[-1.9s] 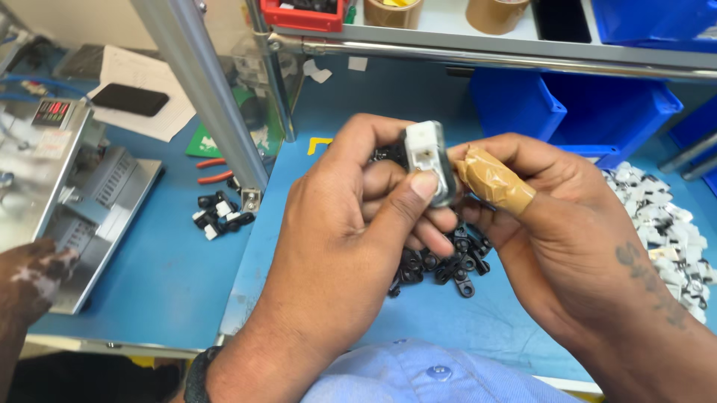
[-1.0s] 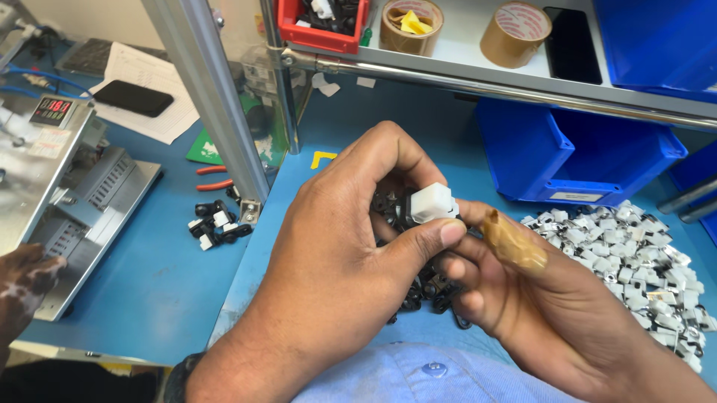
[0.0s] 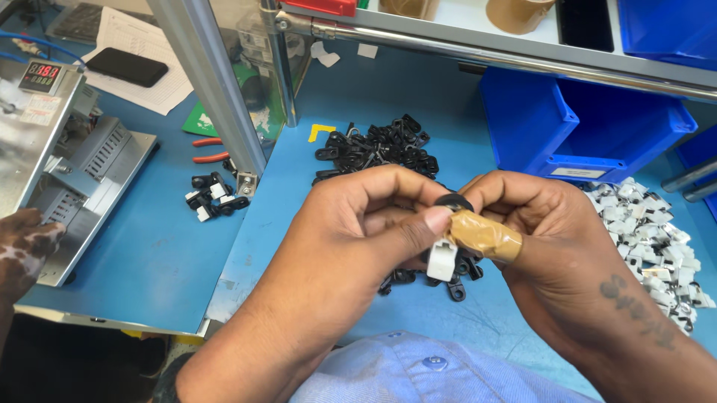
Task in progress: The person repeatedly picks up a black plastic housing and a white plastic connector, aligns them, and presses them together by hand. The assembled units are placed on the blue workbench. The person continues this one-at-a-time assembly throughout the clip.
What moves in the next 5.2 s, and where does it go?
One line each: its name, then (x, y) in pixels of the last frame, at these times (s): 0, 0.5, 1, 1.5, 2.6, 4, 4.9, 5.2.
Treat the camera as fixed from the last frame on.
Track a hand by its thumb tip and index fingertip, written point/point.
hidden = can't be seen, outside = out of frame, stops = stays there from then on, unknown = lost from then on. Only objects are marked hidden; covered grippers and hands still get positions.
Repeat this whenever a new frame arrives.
white connector in black housing: (446, 241) (424, 193) (388, 234) (218, 225) (239, 242) stops
black plastic housing: hidden hidden hidden hidden (543, 290) (564, 256) (679, 176) (664, 189)
white plastic connector: hidden hidden hidden hidden (590, 290) (583, 257) (710, 152) (679, 181)
left hand: (448, 214)/(455, 209) (410, 163)/(419, 148) (361, 242)/(365, 245) (232, 226)/(231, 219) (541, 290)/(541, 276) (578, 269)/(563, 231) (716, 201)/(641, 124) (703, 224)/(666, 136)
right hand: (465, 228)/(455, 219) (459, 189)/(450, 182) (409, 262)/(402, 230) (485, 318)/(484, 303) (610, 308)/(586, 282) (616, 275)/(603, 246) outside (708, 182)/(694, 156)

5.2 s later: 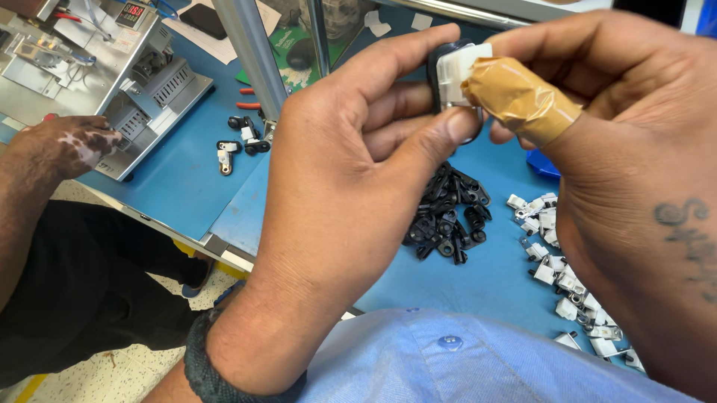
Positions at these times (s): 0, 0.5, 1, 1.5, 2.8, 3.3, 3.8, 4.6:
black plastic housing: (448, 84) (461, 122) (462, 156) (431, 137) (431, 150) (417, 155) (455, 176) (428, 130)
white plastic connector: (462, 76) (457, 120) (460, 157) (430, 131) (447, 129) (437, 137) (454, 219) (426, 150)
left hand: (464, 117)/(454, 27) (427, 162)/(442, 83) (432, 205)/(450, 133) (399, 173)/(399, 118) (444, 208)/(436, 147) (466, 204)/(405, 180) (412, 186)/(401, 181) (364, 92)/(388, 87)
right hand: (487, 79)/(488, 56) (456, 144)/(463, 113) (489, 161)/(453, 164) (460, 147)/(447, 129) (481, 194)/(443, 183) (486, 203)/(452, 178) (479, 172)/(460, 138) (403, 149)/(412, 118)

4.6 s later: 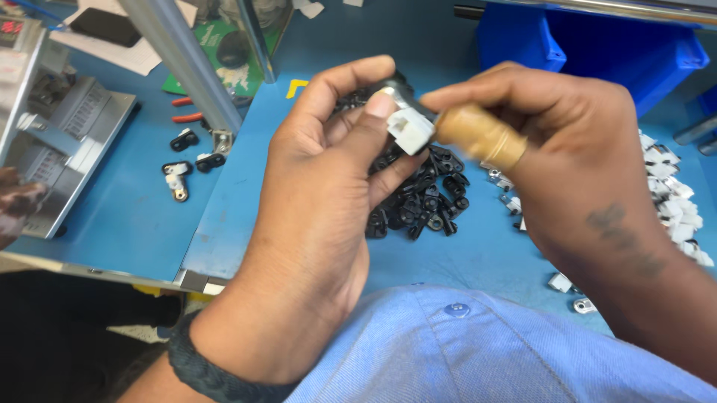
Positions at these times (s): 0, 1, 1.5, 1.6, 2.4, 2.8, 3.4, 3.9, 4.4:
black plastic housing: (409, 110) (189, 173) (189, 173) (189, 173) (189, 173) (189, 173) (189, 173) (189, 173) hidden
white plastic connector: (410, 130) (187, 168) (187, 168) (187, 168) (187, 168) (187, 168) (187, 168) (187, 168) hidden
black plastic housing: hidden hidden hidden hidden (527, 255) (468, 226) (463, 223) (497, 185) (500, 192)
white plastic connector: hidden (604, 307) (611, 317) (614, 305) (536, 246) (509, 214) (485, 221) (522, 157) (526, 188)
left hand: (384, 94)/(403, 81) (370, 180)/(370, 170) (484, 219)/(487, 214) (492, 211)/(491, 204) (542, 260)/(534, 232) (483, 225)/(482, 198) (470, 228)/(477, 195) (529, 208)/(491, 135) (518, 232)/(497, 148)
right hand: (436, 147)/(436, 111) (594, 316)/(607, 297) (611, 331)/(613, 315) (627, 327)/(615, 299) (550, 265)/(536, 243) (513, 233)/(506, 208) (512, 240)/(493, 209) (535, 174)/(525, 151) (554, 203)/(548, 157)

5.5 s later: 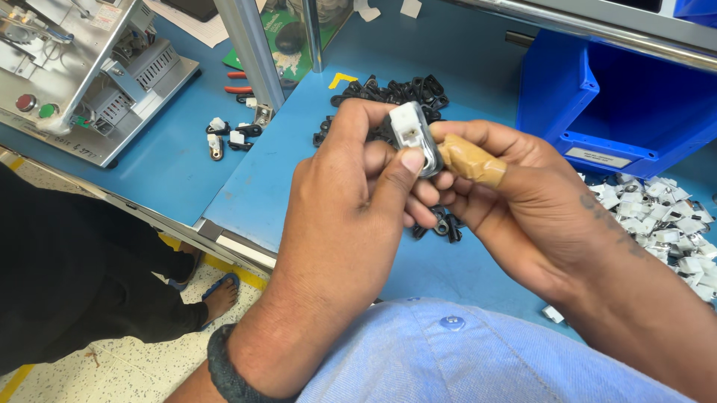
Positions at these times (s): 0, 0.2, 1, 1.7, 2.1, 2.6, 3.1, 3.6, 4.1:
black plastic housing: (418, 141) (408, 129) (479, 150) (378, 92) (336, 129) (227, 132) (237, 169) stops
white plastic connector: (409, 127) (413, 117) (467, 189) (380, 121) (347, 126) (230, 127) (240, 172) stops
black plastic housing: hidden hidden hidden hidden hidden hidden (392, 201) (471, 198) (500, 178)
white plastic connector: hidden hidden hidden hidden hidden (555, 311) (595, 302) (533, 197) (526, 189)
left hand: (420, 151)/(413, 126) (428, 141)/(391, 133) (463, 140)/(457, 144) (371, 89)/(394, 84) (329, 142)/(345, 146) (236, 131)/(223, 117) (395, 206)/(401, 195) (486, 212)/(483, 167) (510, 182)/(507, 163)
right hand: (454, 142)/(428, 139) (462, 145)/(440, 125) (521, 156)/(504, 118) (418, 104)/(411, 105) (357, 147)/(355, 111) (541, 313)/(549, 296) (604, 306)/(603, 291) (534, 221)/(526, 186) (548, 210)/(545, 174)

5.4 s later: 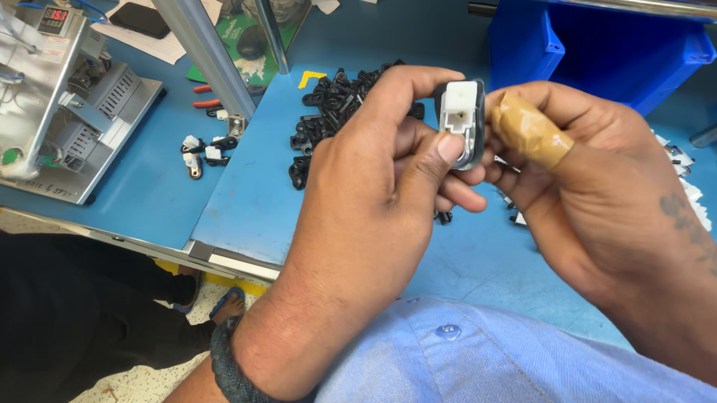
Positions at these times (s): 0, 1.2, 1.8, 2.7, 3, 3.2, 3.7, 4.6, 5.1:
black plastic housing: (468, 125) (453, 114) (430, 134) (461, 152) (420, 135) (385, 133) (303, 193) hidden hidden
white plastic connector: (459, 110) (471, 100) (448, 121) (453, 174) (419, 167) (388, 147) (308, 190) hidden hidden
black plastic housing: hidden hidden hidden hidden hidden hidden hidden (464, 220) (492, 276)
left hand: (459, 137)/(462, 92) (480, 125)/(470, 74) (472, 133)/(437, 116) (444, 124)/(463, 124) (406, 117)/(424, 108) (366, 119)/(380, 112) (298, 197)/(303, 191) (457, 228)/(469, 219) (485, 237)/(478, 230)
right hand: (513, 118)/(488, 124) (513, 141)/(475, 122) (493, 161)/(454, 134) (498, 140)/(482, 155) (443, 136)/(432, 153) (423, 162)/(414, 148) (426, 231)/(432, 218) (568, 259)/(568, 246) (554, 281)/(553, 271)

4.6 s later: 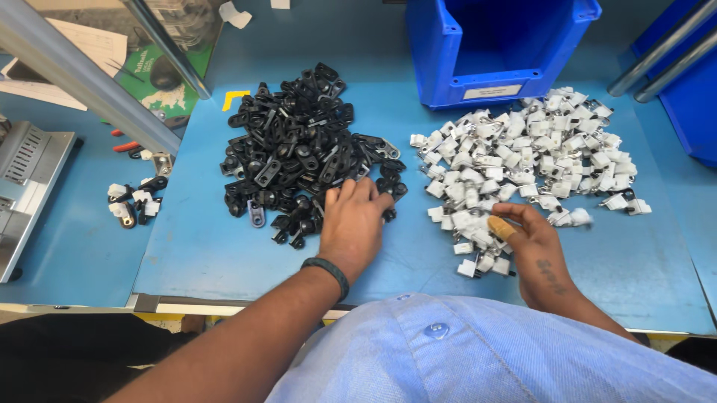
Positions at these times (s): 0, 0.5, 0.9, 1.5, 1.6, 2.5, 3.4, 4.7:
black plastic housing: (387, 212) (422, 261) (415, 251) (358, 212) (356, 216) (407, 171) (569, 108) (275, 144)
white plastic connector: hidden (492, 240) (482, 251) (397, 191) (386, 194) (440, 151) (577, 105) (274, 108)
left hand: (382, 221)/(391, 210) (407, 224)/(400, 219) (426, 267)/(416, 244) (371, 214)/(364, 194) (366, 217)/(363, 193) (423, 154)/(426, 137) (608, 152)/(570, 37) (285, 138)/(266, 104)
right hand: (497, 224)/(498, 210) (489, 249)/(488, 239) (476, 260)/(484, 248) (399, 207)/(399, 187) (390, 210)/(392, 185) (460, 169)/(447, 135) (618, 111)/(586, 88) (333, 127)/(307, 122)

